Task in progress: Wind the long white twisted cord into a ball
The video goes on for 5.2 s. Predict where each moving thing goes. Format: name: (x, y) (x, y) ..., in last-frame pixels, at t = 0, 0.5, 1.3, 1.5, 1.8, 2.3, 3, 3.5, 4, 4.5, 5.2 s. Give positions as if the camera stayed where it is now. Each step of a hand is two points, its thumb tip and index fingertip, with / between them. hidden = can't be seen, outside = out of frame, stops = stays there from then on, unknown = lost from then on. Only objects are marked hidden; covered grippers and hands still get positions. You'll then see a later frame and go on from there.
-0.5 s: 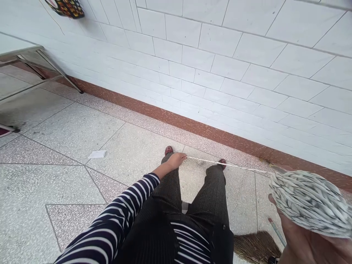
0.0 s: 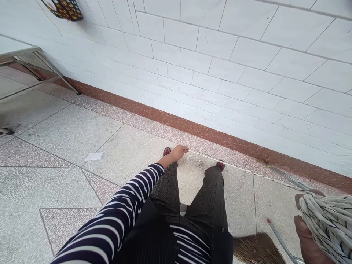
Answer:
ball of white twisted cord: (329, 226) (286, 195) (211, 167) (198, 180) (201, 187) (211, 190) (193, 200) (206, 207) (231, 174) (197, 202) (201, 206)
left hand: (184, 151)/(188, 152) (190, 152)/(197, 149) (199, 184)/(195, 188) (199, 172)/(199, 175) (198, 170)/(198, 173) unknown

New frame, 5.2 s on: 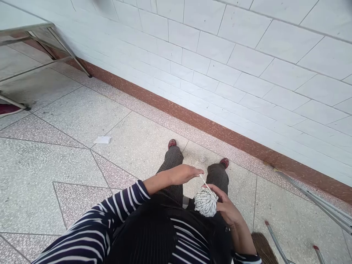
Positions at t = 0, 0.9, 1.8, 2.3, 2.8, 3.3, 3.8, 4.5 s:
ball of white twisted cord: (206, 202) (215, 211) (215, 201) (232, 210) (220, 199) (240, 209) (219, 203) (231, 163)
left hand: (199, 176)/(204, 175) (195, 158)/(193, 159) (213, 191)/(216, 192) (197, 171)/(201, 168) (204, 182)/(204, 188) (193, 160)/(192, 164) (215, 188)/(215, 192) (194, 181)/(193, 186)
right hand: (210, 209)/(204, 188) (219, 218)/(211, 194) (220, 202)/(214, 187) (234, 212)/(229, 188) (225, 202)/(221, 183) (250, 219)/(237, 185) (222, 206)/(217, 181) (227, 167)/(237, 157)

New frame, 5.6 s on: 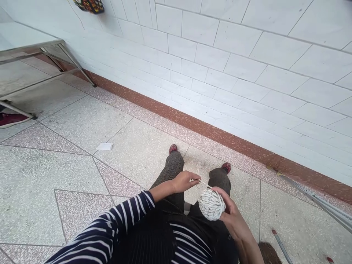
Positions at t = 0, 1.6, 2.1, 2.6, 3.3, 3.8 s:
ball of white twisted cord: (211, 204) (313, 211) (323, 211) (244, 169) (311, 191) (293, 195)
left hand: (199, 182)/(201, 183) (193, 159)/(193, 162) (191, 148)/(191, 152) (218, 184)/(221, 182) (193, 158)/(196, 161) (196, 159)/(202, 152)

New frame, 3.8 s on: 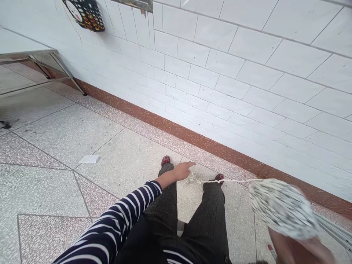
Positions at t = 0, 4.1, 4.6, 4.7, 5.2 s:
ball of white twisted cord: (282, 209) (266, 169) (261, 161) (260, 159) (251, 144)
left hand: (190, 172)/(196, 164) (179, 156)/(182, 152) unknown

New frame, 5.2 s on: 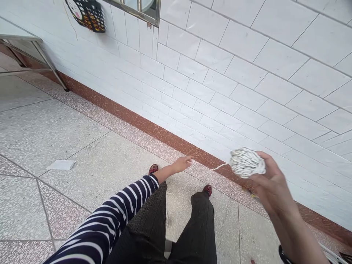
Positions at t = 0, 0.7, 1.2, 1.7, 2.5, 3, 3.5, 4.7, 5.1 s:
ball of white twisted cord: (246, 163) (234, 174) (265, 202) (284, 217) (237, 206) (240, 220) (222, 214) (257, 194) (285, 196)
left hand: (192, 164)/(194, 159) (197, 184)/(194, 190) (187, 177)/(186, 181) (183, 184)/(185, 185) (187, 189)/(185, 194) (197, 187)/(202, 181) (203, 197)/(205, 200) (193, 196)/(190, 201) (184, 196)/(184, 200)
right hand: (247, 170)/(254, 154) (242, 181)/(242, 170) (282, 224)/(276, 192) (295, 232)/(294, 209) (249, 211)/(241, 195) (247, 228)/(241, 202) (234, 222)/(228, 200) (265, 206)/(260, 185) (291, 208)/(291, 189)

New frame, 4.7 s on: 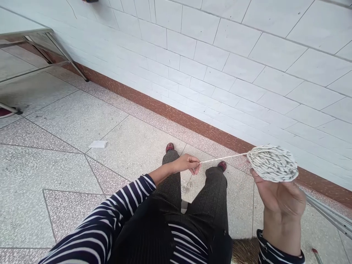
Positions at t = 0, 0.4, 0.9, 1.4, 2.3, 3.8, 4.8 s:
ball of white twisted cord: (272, 163) (309, 164) (233, 152) (218, 162) (209, 177) (320, 146) (236, 153)
left hand: (202, 166)/(200, 170) (195, 167)/(195, 170) (223, 163)/(222, 168) (208, 170)/(205, 175) (206, 166)/(208, 168) (202, 165)/(203, 166) (210, 178)/(208, 181)
right hand: (281, 173)/(277, 154) (315, 175)/(320, 154) (231, 163)/(239, 145) (216, 167)/(222, 157) (212, 186)/(210, 163) (301, 160)/outside (228, 158)/(241, 149)

